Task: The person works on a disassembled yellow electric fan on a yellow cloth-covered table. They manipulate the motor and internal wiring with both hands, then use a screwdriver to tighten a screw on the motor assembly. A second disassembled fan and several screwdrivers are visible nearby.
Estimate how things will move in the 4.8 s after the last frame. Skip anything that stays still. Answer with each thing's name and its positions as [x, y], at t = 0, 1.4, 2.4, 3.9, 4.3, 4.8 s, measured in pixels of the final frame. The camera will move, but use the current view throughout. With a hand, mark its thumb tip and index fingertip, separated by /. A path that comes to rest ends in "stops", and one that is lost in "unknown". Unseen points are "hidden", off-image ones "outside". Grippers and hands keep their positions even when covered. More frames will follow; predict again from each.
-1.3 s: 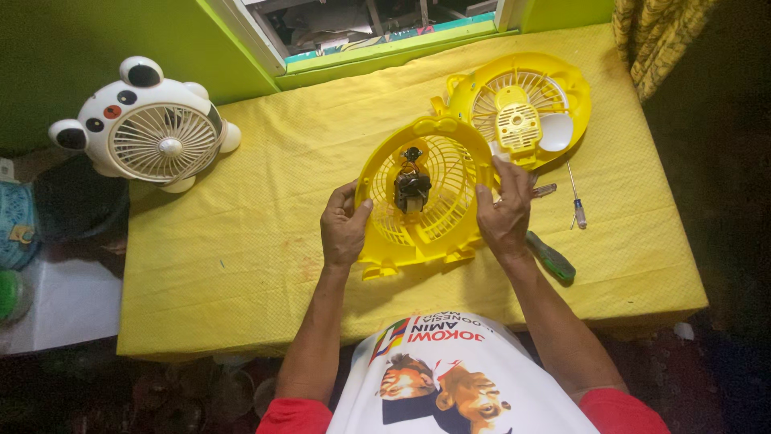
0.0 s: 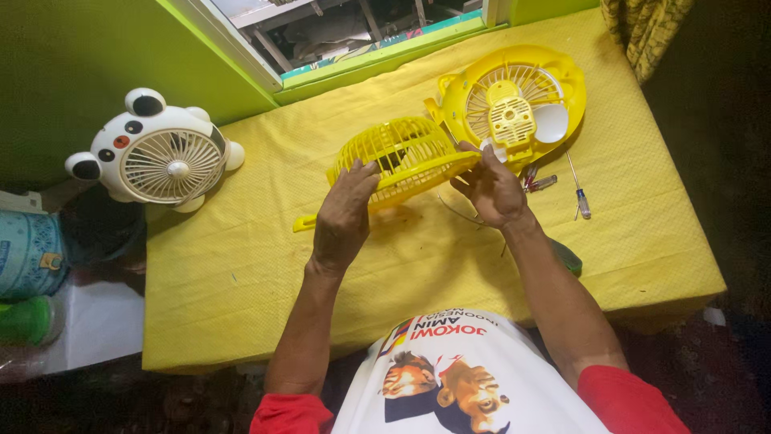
yellow fan housing with motor: [400, 169] [414, 171] [406, 170] [388, 191] [346, 172] [345, 185]
left hand: [363, 191]/[374, 176] [389, 217]/[400, 198] [365, 205]/[380, 187] [342, 239]/[341, 227] [311, 231]/[311, 218] [313, 235]/[312, 226]
right hand: [489, 144]/[458, 145] [483, 164]/[461, 158] [495, 133]/[451, 136] [486, 148]/[452, 152] [453, 187]/[447, 182] [428, 218]/[426, 213]

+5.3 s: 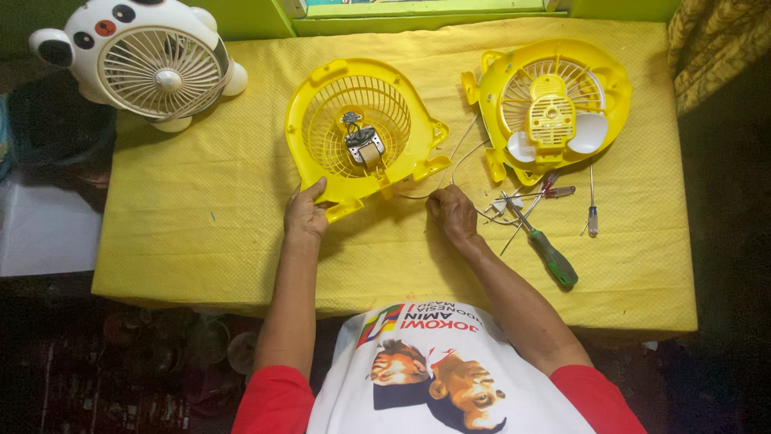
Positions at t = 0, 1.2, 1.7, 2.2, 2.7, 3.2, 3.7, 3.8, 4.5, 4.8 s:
yellow fan housing with motor: [361, 136] [375, 138] [403, 161] [431, 198] stops
left hand: [322, 180]/[319, 170] [332, 178]/[331, 169] [352, 199]/[352, 185] [377, 230]/[379, 216] [383, 215]/[376, 194] [415, 176]/[419, 156] stops
right hand: [431, 201]/[432, 198] [437, 199]/[438, 196] [510, 193]/[513, 192] [489, 187]/[483, 173] [470, 172]/[466, 166] [439, 176]/[442, 170] [437, 170]/[435, 165] [433, 172]/[435, 165] [428, 166]/[427, 163] [427, 165]/[425, 163]

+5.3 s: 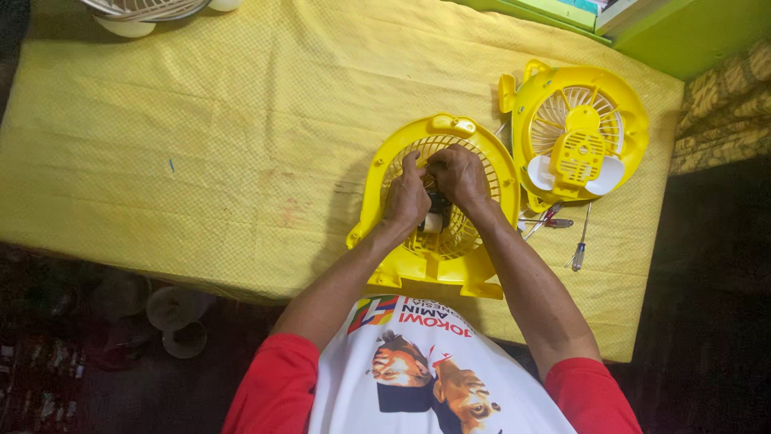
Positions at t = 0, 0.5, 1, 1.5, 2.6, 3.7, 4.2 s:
left hand: [417, 183]/[414, 153] [423, 192]/[420, 166] [422, 196]/[417, 168] [422, 196]/[412, 165] stops
right hand: [434, 165]/[431, 159] [433, 165]/[433, 158] [432, 167]/[431, 160] [430, 169]/[431, 165] [430, 169]/[428, 167] [432, 168]/[431, 163] [509, 197]/[507, 187]

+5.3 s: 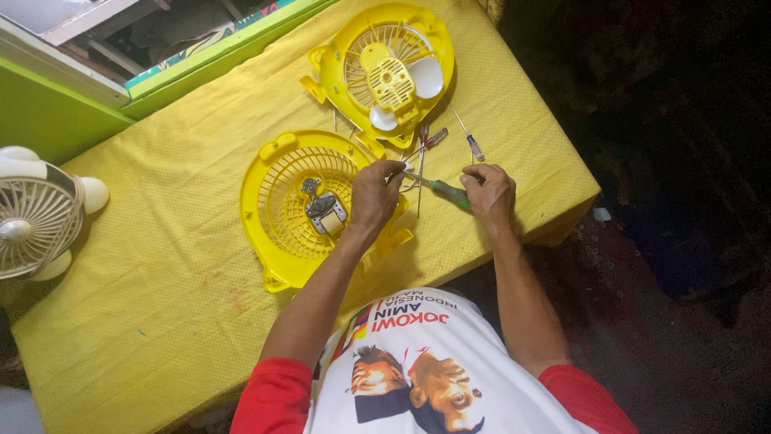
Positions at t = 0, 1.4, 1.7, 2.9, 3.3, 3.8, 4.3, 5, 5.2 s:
small screwdriver with dark reddish handle: [425, 146] [422, 154] [421, 157] [286, 160] [273, 168] stops
left hand: [403, 174]/[403, 165] [360, 183]/[357, 178] [354, 183]/[350, 179] [278, 190]/[271, 173] [269, 185]/[268, 174] [274, 185]/[274, 180] stops
right hand: [466, 178]/[467, 173] [422, 152]/[420, 145] [423, 155]/[421, 152] [263, 174]/[251, 148] [254, 177]/[233, 156] stops

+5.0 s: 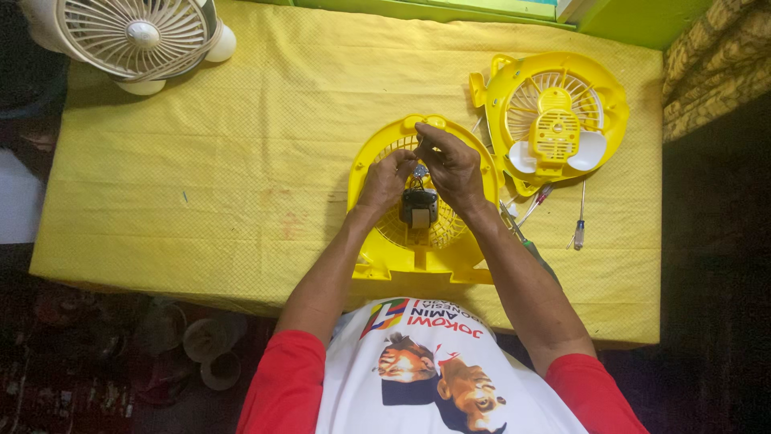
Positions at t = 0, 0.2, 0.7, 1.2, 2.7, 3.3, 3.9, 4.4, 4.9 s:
small screwdriver with dark reddish handle: [420, 143] [420, 143] [419, 142] [422, 142] [424, 151] [424, 158] [423, 163] [414, 155] [414, 150]
left hand: [415, 161]/[415, 158] [416, 161]/[414, 158] [415, 162]/[415, 157] [415, 162]/[415, 154] [397, 178]/[403, 142] stops
right hand: [420, 149]/[419, 125] [420, 151]/[417, 125] [420, 150]/[419, 126] [420, 148]/[422, 124] [423, 156]/[424, 134] [426, 164]/[425, 143] [423, 170]/[423, 152] [420, 161]/[416, 137] [415, 157]/[412, 132]

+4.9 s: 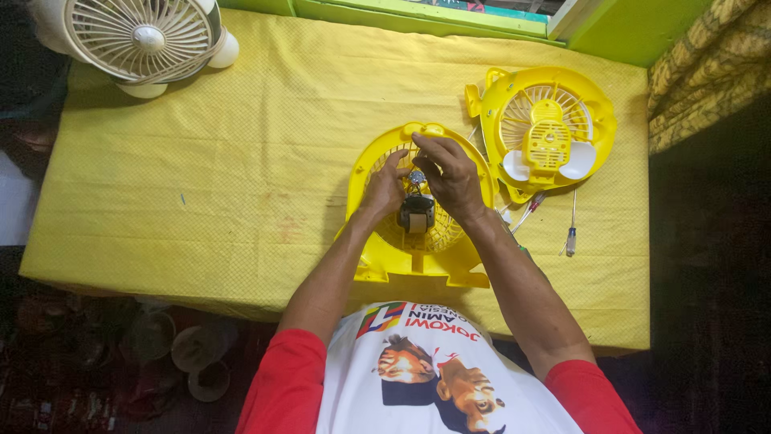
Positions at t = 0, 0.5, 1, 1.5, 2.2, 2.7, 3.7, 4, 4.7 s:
left hand: [397, 180]/[405, 151] [396, 180]/[404, 152] [398, 181]/[404, 150] [395, 184]/[403, 152] [396, 182]/[405, 150] [401, 177]/[416, 162] [399, 183]/[407, 150] [405, 176]/[413, 159] [414, 171]/[414, 162]

